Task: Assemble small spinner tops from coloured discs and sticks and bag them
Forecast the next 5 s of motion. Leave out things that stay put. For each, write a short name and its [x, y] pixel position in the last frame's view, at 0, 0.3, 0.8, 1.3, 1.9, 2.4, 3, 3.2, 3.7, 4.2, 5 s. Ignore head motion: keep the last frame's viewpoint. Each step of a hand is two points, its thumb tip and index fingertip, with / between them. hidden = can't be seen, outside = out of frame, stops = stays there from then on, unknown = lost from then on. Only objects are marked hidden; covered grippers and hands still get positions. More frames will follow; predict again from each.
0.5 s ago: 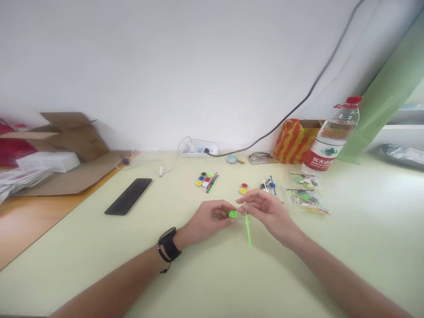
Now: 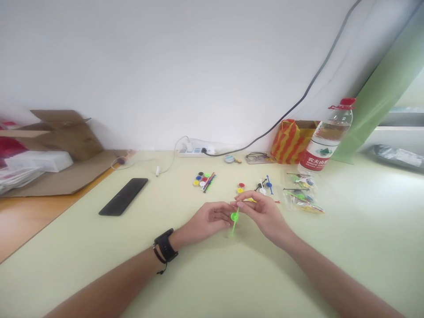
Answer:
green disc: [234, 216] [231, 216] [227, 212] [232, 213] [231, 208] [229, 205] [225, 200] [226, 202] [226, 204] [229, 212] hidden
green stick: [235, 220] [233, 215] [229, 213] [231, 219] [231, 217] [231, 207] [225, 200] [226, 202] [226, 204] [229, 211] hidden
yellow stick: [250, 201] [250, 201] [250, 201] [250, 201] [250, 201] [250, 201] [250, 201] [250, 201] [270, 195] stops
red stick: [276, 201] [276, 201] [276, 201] [276, 201] [276, 201] [276, 201] [276, 201] [276, 201] [261, 202] [258, 201] [252, 207]
left hand: [235, 225]/[239, 216] [236, 222]/[236, 217] [229, 216]/[228, 212] [232, 216]/[232, 216] [230, 212]/[229, 206] [227, 206]/[226, 202] [224, 200]/[222, 196] [225, 201]/[224, 198] [227, 208]/[222, 202] [229, 219]/[230, 220] [229, 223]/[235, 223]
right hand: [238, 204]/[239, 203] [239, 207]/[241, 211] [239, 217]/[240, 220] [241, 208]/[241, 210] [244, 209]/[242, 188] [248, 202]/[255, 211] [267, 207]/[267, 211] [267, 207]/[266, 210] [268, 198]/[263, 198] [266, 201]/[267, 206] [266, 197]/[261, 196]

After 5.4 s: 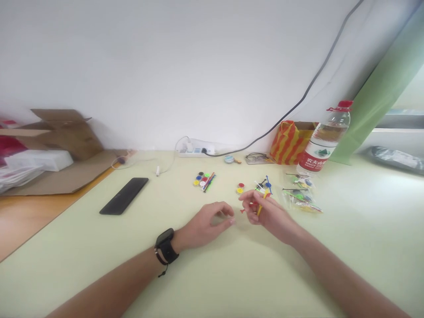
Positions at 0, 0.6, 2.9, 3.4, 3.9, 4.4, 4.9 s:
yellow stick: [262, 204] [246, 216] [224, 197] [221, 187] [230, 199] [232, 203] [234, 204]
red stick: [246, 209] [244, 213] hidden hidden [255, 194] stops
yellow disc: [240, 190] [240, 190] [240, 190] [230, 202] [231, 206] stops
left hand: [234, 221]/[235, 219] [240, 227]/[239, 215] [229, 194]/[224, 185] [223, 194]/[222, 188] [229, 201]/[232, 202] [225, 203]/[229, 205] [224, 206]/[235, 208]
right hand: [254, 192]/[242, 201] [247, 201]/[230, 195] unknown

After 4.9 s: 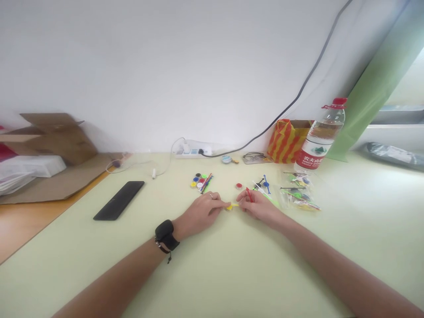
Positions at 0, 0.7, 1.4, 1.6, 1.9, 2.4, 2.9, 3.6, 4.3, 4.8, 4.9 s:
yellow stick: [231, 205] [227, 206] [223, 209] [226, 211] [227, 209] [225, 203] [224, 200] [214, 190] [214, 191] [214, 193] [214, 190]
red stick: [250, 195] [249, 198] [245, 201] hidden hidden hidden hidden [237, 197] [249, 185] stops
yellow disc: [229, 208] [228, 207] [226, 206] [227, 207] [226, 203] [225, 203] [222, 198] [214, 189] stops
left hand: [222, 207]/[233, 209] [217, 191]/[225, 192] [225, 199]/[233, 202] [228, 210]/[229, 206] [225, 207]/[222, 202] [224, 206]/[223, 202] [221, 199]/[224, 194] [212, 187]/[215, 188] stops
right hand: [241, 208]/[239, 202] [235, 206]/[237, 210] [236, 203]/[235, 209] [240, 199]/[237, 197] [241, 205]/[233, 199] [233, 214]/[250, 229] [235, 210]/[240, 215] [246, 200]/[237, 200] [258, 187]/[252, 189] [255, 189]/[247, 190] [255, 191]/[247, 191]

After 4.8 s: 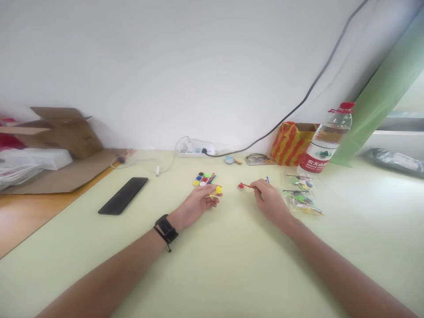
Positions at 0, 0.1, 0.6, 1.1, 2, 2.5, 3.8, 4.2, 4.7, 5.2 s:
yellow stick: [217, 193] [217, 189] [217, 189] [216, 193] [214, 190] [216, 191] [231, 198] [226, 190] [239, 210] [278, 170]
red stick: [252, 187] [250, 187] [247, 198] [238, 214] [228, 217] [226, 218] [232, 218] stops
yellow disc: [219, 189] [219, 189] [218, 189] [218, 188] [217, 187] [217, 187] [231, 198] [226, 190] [237, 202] [275, 176]
red disc: [240, 186] [241, 186] [238, 195] [230, 220] stops
left hand: [217, 188]/[220, 190] [217, 188]/[220, 190] [217, 188]/[220, 189] [216, 187]/[218, 188] [216, 186]/[217, 187] [216, 185]/[218, 188] [229, 199]/[230, 194] [226, 197]/[222, 191] [235, 212]/[234, 203] [235, 225]/[236, 219]
right hand: [258, 190]/[250, 190] [258, 192]/[249, 192] [255, 207]/[249, 205] [250, 220]/[247, 222] [232, 219]/[231, 221] [236, 226]/[234, 233] [242, 204]/[244, 211] [246, 199]/[248, 206] [240, 205]/[242, 212] [276, 180]/[274, 184]

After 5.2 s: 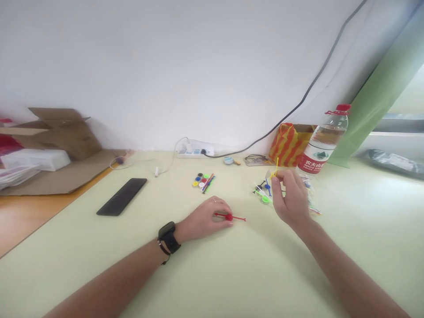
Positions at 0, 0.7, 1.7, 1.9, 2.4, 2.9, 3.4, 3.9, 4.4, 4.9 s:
yellow stick: [276, 171] [235, 193] stops
red stick: [231, 217] [231, 209] [235, 207] [232, 204] [230, 202] [233, 208] [232, 206] [231, 204] [231, 212] [238, 203]
yellow disc: [273, 177] [235, 193] stops
red disc: [229, 217] [227, 209] [232, 204] [230, 202] [230, 202] [231, 206] [230, 204] [231, 204] [233, 207] [237, 207]
left hand: [234, 226]/[235, 220] [234, 216]/[233, 208] [231, 206]/[234, 199] [230, 204]/[232, 199] [229, 202]/[230, 197] [231, 207]/[233, 202] [230, 204]/[231, 199] [231, 205]/[232, 200] [232, 208]/[234, 203] [229, 199]/[231, 205]
right hand: [274, 180]/[272, 184] [245, 203]/[244, 202] [246, 198]/[243, 194] [247, 202]/[245, 183] [240, 206]/[249, 214] [238, 211]/[233, 206] [243, 205]/[241, 201] [243, 203]/[248, 207] [237, 212]/[238, 210] [240, 209]/[245, 220]

